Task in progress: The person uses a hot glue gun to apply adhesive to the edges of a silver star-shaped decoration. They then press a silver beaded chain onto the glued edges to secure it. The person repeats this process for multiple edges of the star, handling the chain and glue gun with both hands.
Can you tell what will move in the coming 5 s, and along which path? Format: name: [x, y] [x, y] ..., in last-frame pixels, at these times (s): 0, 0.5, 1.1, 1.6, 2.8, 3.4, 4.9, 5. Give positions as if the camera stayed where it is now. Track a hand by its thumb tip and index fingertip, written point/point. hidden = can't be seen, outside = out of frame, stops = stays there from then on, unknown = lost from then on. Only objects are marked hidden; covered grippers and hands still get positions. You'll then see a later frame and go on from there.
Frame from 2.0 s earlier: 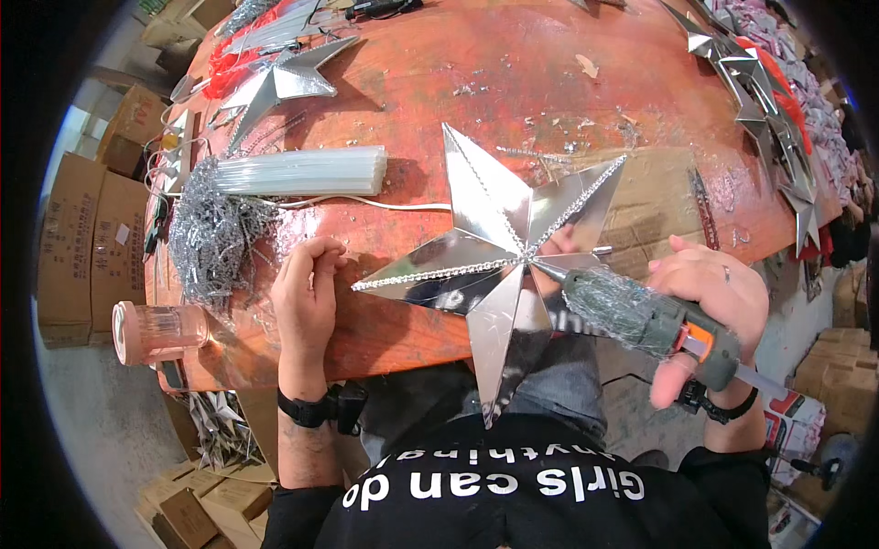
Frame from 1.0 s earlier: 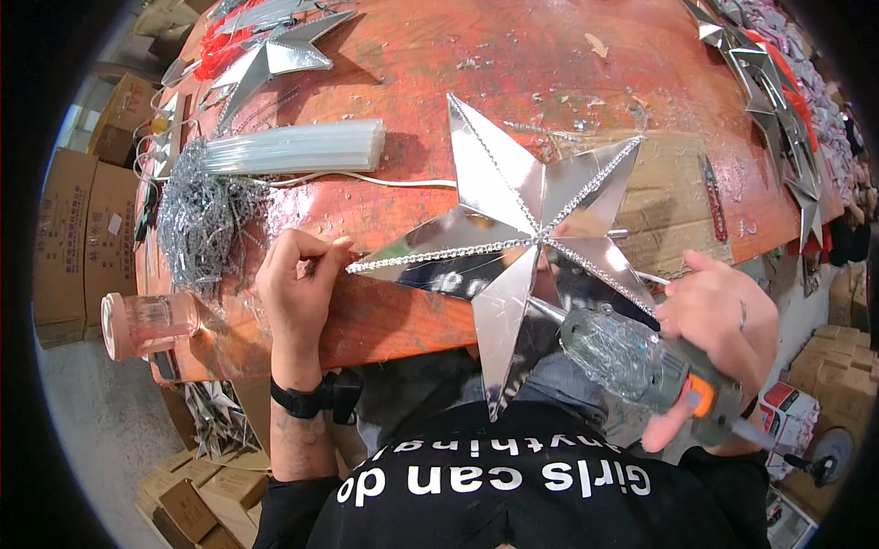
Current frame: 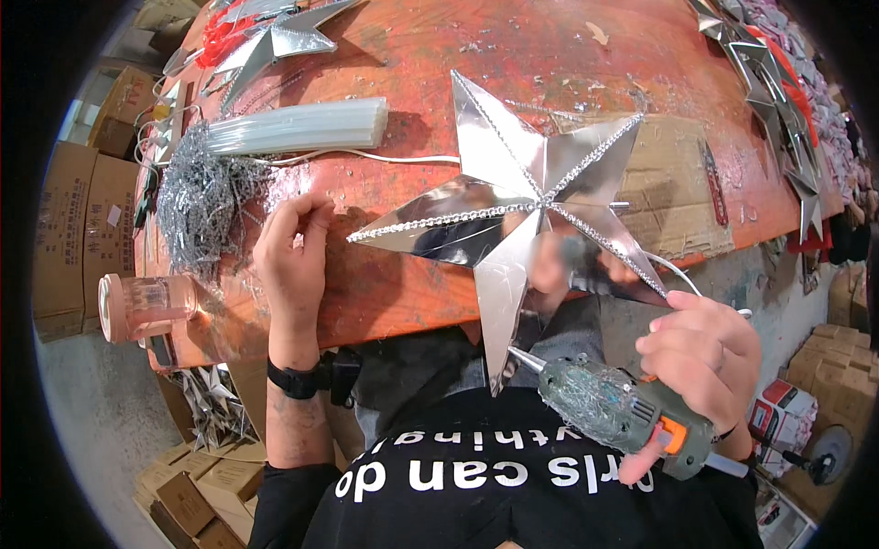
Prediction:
dark green hot glue gun: [626, 412] [607, 432] [723, 260] [691, 196] stops
left hand: [326, 208]/[318, 202] [326, 207]/[323, 203] [337, 221]/[315, 239] [291, 242]/[297, 236] [261, 222]/[248, 211] [267, 163]/[263, 164] [495, 173]/[515, 168] [496, 187]/[518, 174]
right hand: [612, 450]/[661, 363] [624, 431]/[645, 389] [727, 334]/[743, 267] [695, 247]/[741, 174] [732, 249]/[773, 211] [745, 274]/[757, 251] [710, 249]/[692, 265] [710, 266]/[693, 275]

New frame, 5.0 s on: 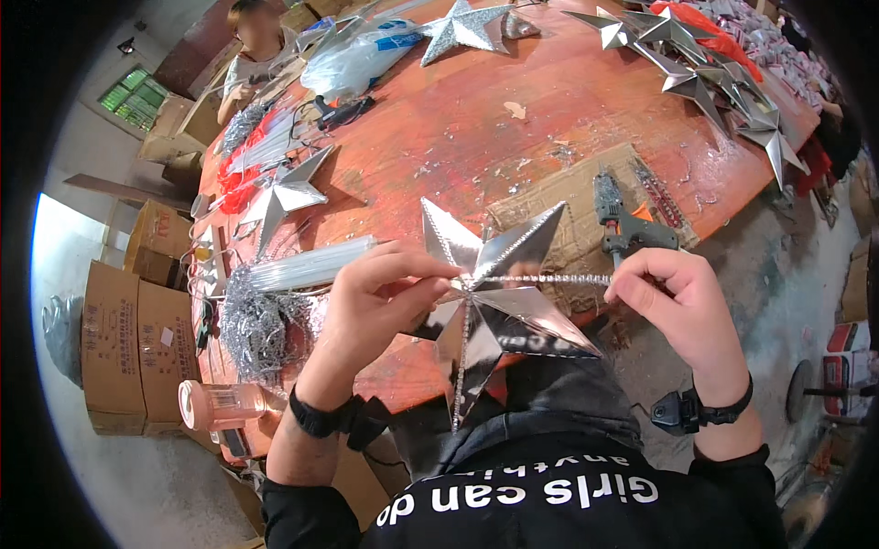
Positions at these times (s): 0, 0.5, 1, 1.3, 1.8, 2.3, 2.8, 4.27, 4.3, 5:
silver beaded chain: [538, 279] [567, 307] [547, 331] [547, 332] [544, 327] [543, 329] [541, 331] [537, 325] stops
left hand: [440, 286]/[452, 273] [445, 293]/[447, 280] [465, 295]/[450, 292] [474, 290]/[458, 290] [442, 321]/[466, 297] [457, 326]/[471, 294] [460, 322]/[471, 296] [458, 322]/[472, 297] [458, 322]/[472, 297] [361, 337]/[296, 244]
right hand: [619, 280]/[613, 293] [642, 348]/[640, 321] [617, 373]/[628, 369] [619, 373]/[630, 371] [624, 363]/[633, 365] [618, 365]/[627, 373] [612, 368]/[620, 375] [589, 355]/[557, 330] [585, 355]/[553, 329] [741, 281]/[738, 276]

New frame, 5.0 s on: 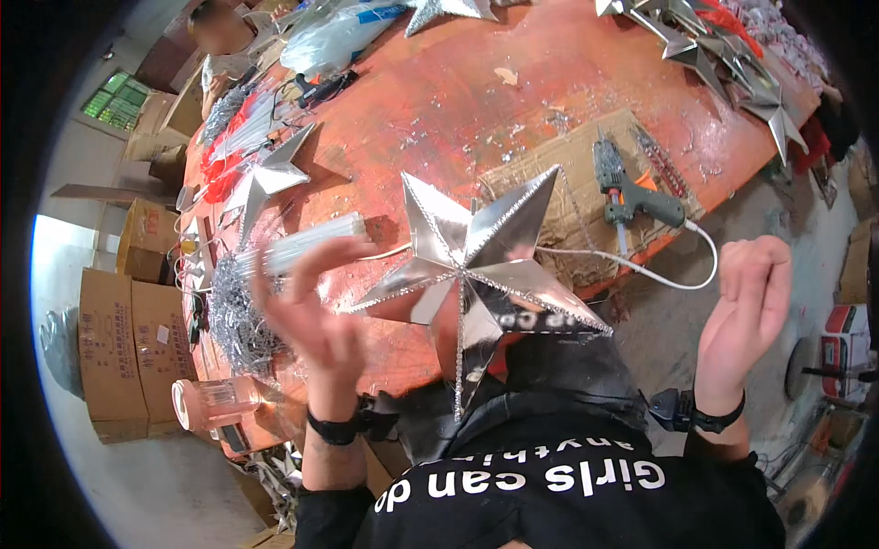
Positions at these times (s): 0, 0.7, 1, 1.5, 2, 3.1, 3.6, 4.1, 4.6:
silver star with beaded ridges: [460, 270] [453, 275] [454, 272] [453, 275] [461, 275] [361, 77] [349, 86] stops
silver beaded chain: [536, 299] [507, 290] [505, 283] [524, 297] [513, 285] hidden hidden hidden hidden
plain silver star: [753, 93] [753, 93] [753, 93] [753, 93] [753, 93] [753, 93] [753, 93] [687, 61] [681, 50]
left hand: [341, 330]/[267, 232] [276, 277]/[256, 256] [274, 281]/[257, 258] [280, 277]/[273, 255] [293, 273]/[284, 254] [311, 268]/[310, 267] [295, 278]/[292, 276] [330, 276]/[324, 275] [335, 269]/[326, 259]
right hand: [754, 257]/[750, 252] [528, 284]/[527, 238] [530, 285]/[530, 247] [544, 285]/[551, 230] [554, 318]/[542, 285] [369, 111]/[399, 97] outside [691, 94]/[703, 93] [681, 78]/[697, 75]

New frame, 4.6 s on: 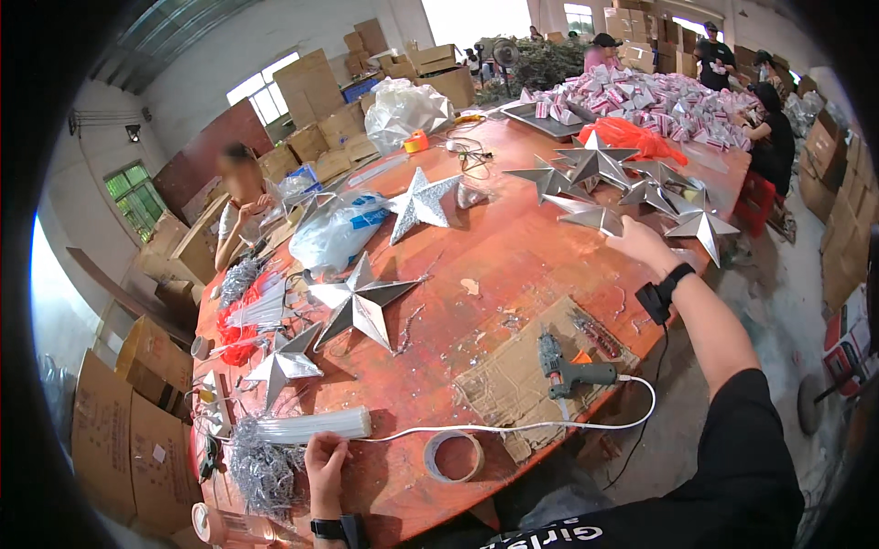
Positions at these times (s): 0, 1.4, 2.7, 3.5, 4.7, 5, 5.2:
plain silver star: [606, 215] [435, 452] stops
plain silver star: [706, 222] [706, 222] [706, 222] [709, 196] [643, 173] [616, 164] [630, 156]
right hand: [608, 244]/[622, 231] [545, 484]/[550, 480] [716, 202]/[763, 189] [701, 221]/[719, 214] [666, 214]/[647, 198] [638, 202]/[620, 188] [641, 193]/[629, 175]

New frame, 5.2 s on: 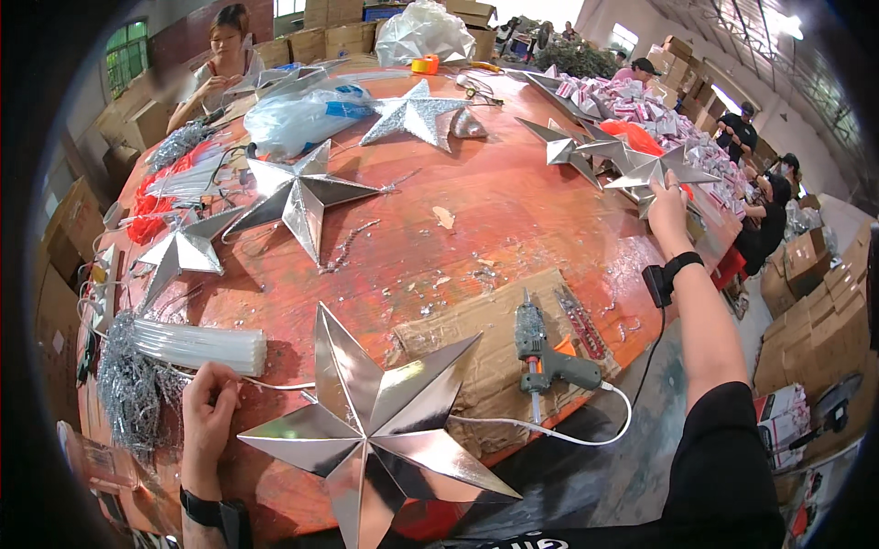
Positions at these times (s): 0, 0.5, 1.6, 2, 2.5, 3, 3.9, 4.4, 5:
dark green hot glue gun: [545, 357] [545, 357] [545, 357] [545, 357] [553, 358] [586, 486] [442, 469] [436, 473] [451, 491]
plain silver star: [659, 163] [666, 176] [623, 164] [635, 204] [627, 202] stops
left hand: [231, 386]/[232, 385] [232, 385]/[234, 384] [238, 384]/[240, 379] [238, 372]/[241, 364] [232, 415]/[251, 399] [281, 439]/[280, 392] [285, 472]/[274, 424] stops
right hand: [659, 202]/[653, 180] [655, 201]/[653, 179] [625, 188]/[619, 166] [643, 239]/[649, 227] [573, 374]/[567, 337] [637, 506]/[621, 355] [494, 494]/[520, 435] [486, 465]/[515, 437] [502, 498]/[527, 450]

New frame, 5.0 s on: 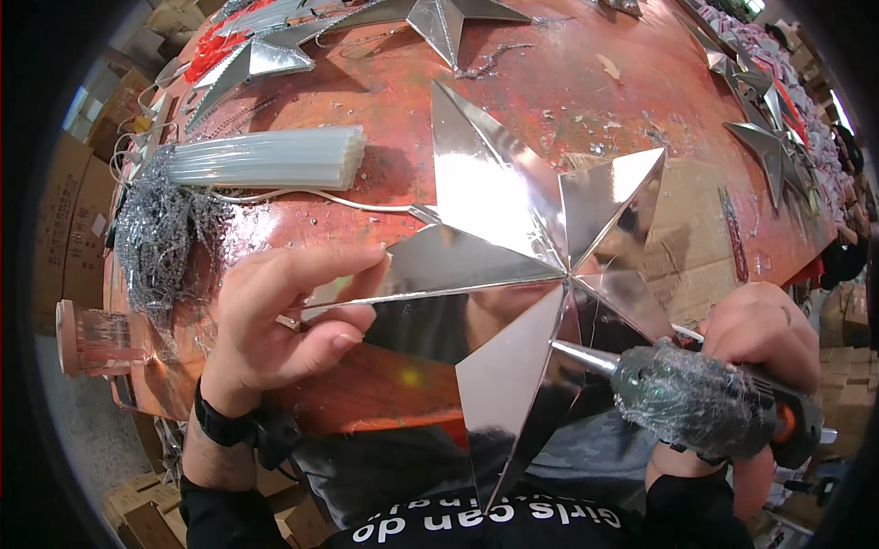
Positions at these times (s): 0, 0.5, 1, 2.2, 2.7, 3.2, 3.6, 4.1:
dark green hot glue gun: [707, 405] [694, 451] [678, 495] [651, 516] [675, 500] [655, 514] [705, 522] [718, 208]
plain silver star: [569, 277] [572, 277] [571, 278] [588, 254] [591, 247] [584, 262] [576, 278] [605, 320]
left hand: [368, 337]/[364, 251] [370, 337]/[366, 249] [365, 335]/[365, 246] [362, 328]/[358, 220] [359, 326]/[353, 215] unknown
right hand: [709, 424]/[722, 361] [694, 436]/[721, 390] [687, 439]/[703, 426] [664, 460]/[694, 445] [672, 482]/[712, 428] [671, 459]/[698, 442] [705, 510]/[747, 446] [738, 246]/[744, 210]

